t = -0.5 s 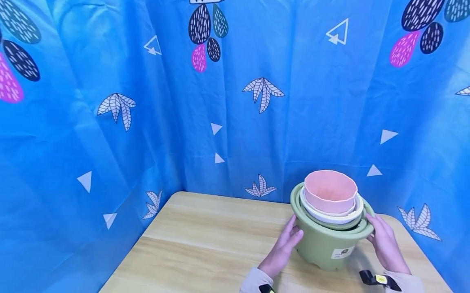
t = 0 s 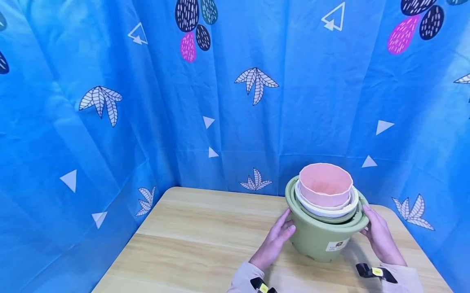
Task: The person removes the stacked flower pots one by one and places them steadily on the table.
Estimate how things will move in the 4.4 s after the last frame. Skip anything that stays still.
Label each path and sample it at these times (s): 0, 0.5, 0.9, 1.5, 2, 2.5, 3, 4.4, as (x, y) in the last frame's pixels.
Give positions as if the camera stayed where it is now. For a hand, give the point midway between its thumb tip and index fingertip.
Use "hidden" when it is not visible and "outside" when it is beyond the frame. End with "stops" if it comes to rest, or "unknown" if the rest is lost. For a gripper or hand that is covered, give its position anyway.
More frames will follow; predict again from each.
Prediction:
left hand: (289, 217) (287, 218) (280, 215) (279, 203) (296, 183) (311, 186) (314, 187) (312, 194)

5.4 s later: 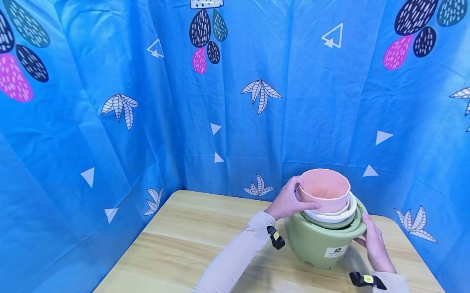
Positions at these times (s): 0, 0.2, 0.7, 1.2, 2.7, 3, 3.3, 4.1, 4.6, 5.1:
pink flower pot: (324, 191) (324, 190) (324, 188) (323, 186) (305, 176) (300, 174) (290, 173) (267, 172) (255, 179) (246, 186)
left hand: (309, 198) (307, 196) (307, 192) (305, 187) (287, 176) (282, 175) (274, 172) (254, 172) (244, 179) (237, 186)

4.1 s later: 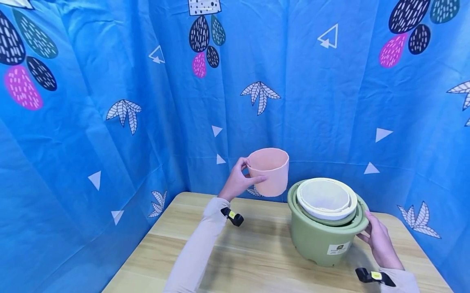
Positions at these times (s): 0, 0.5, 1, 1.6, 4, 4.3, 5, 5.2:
pink flower pot: (268, 172) (257, 178) (248, 186) (245, 197) (241, 202) stops
left hand: (255, 171) (246, 179) (239, 186) (237, 198) (233, 205) (230, 202) (237, 189) (245, 185)

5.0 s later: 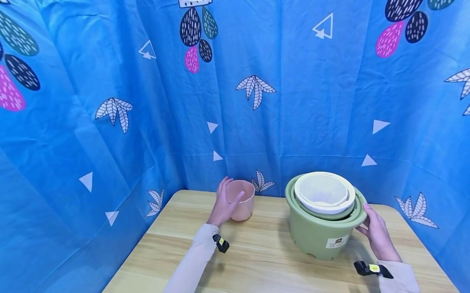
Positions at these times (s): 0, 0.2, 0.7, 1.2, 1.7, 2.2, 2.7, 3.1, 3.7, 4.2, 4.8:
left hand: (234, 186) (243, 182) (260, 180) (276, 183) (294, 191) (302, 199) (306, 200) (306, 202) (306, 199) (307, 194) (306, 192)

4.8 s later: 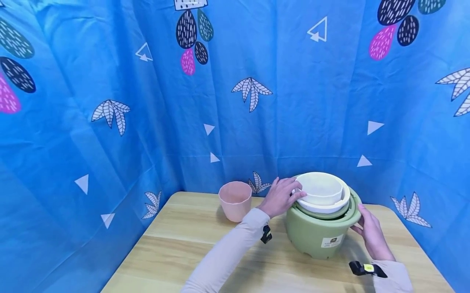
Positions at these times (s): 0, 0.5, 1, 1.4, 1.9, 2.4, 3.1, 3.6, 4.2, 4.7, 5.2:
small white flower pot: (319, 189) (318, 189) (318, 190) (317, 187) (318, 186) (317, 186) (317, 185) (316, 182) (315, 178) (311, 171) (302, 169)
left hand: (302, 192) (303, 196) (302, 194) (308, 189) (308, 190) (306, 186) (305, 184) (303, 181) (302, 174) (296, 167) (288, 165)

